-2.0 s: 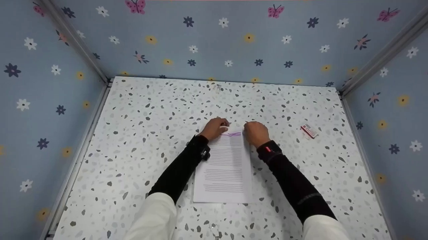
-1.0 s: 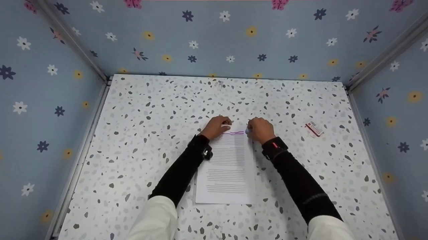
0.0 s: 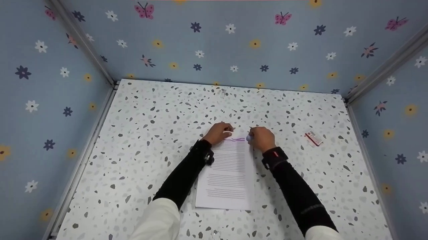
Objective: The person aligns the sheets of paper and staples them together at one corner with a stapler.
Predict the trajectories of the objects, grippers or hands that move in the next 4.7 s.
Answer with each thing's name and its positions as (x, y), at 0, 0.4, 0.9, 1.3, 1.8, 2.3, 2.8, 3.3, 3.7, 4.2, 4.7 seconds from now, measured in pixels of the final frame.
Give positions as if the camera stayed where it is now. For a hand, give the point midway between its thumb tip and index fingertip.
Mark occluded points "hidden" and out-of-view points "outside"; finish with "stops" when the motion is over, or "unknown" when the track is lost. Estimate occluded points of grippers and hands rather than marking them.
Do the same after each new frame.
small light blue stapler: (249, 138) (251, 137) (265, 135) (284, 139) (287, 147) (289, 150) stops
stack of printed paper sheets: (226, 170) (226, 170) (226, 170) (226, 170) (226, 170) (227, 169) (227, 169) (227, 169) (228, 167) (233, 155) (231, 158)
left hand: (227, 129) (227, 129) (227, 129) (227, 130) (227, 129) (226, 130) (227, 128) (228, 128) (218, 126) (207, 133) (203, 139)
right hand: (245, 136) (246, 135) (260, 131) (279, 136) (281, 143) (277, 137) (250, 134) (244, 144) (243, 139) (253, 135) (250, 141)

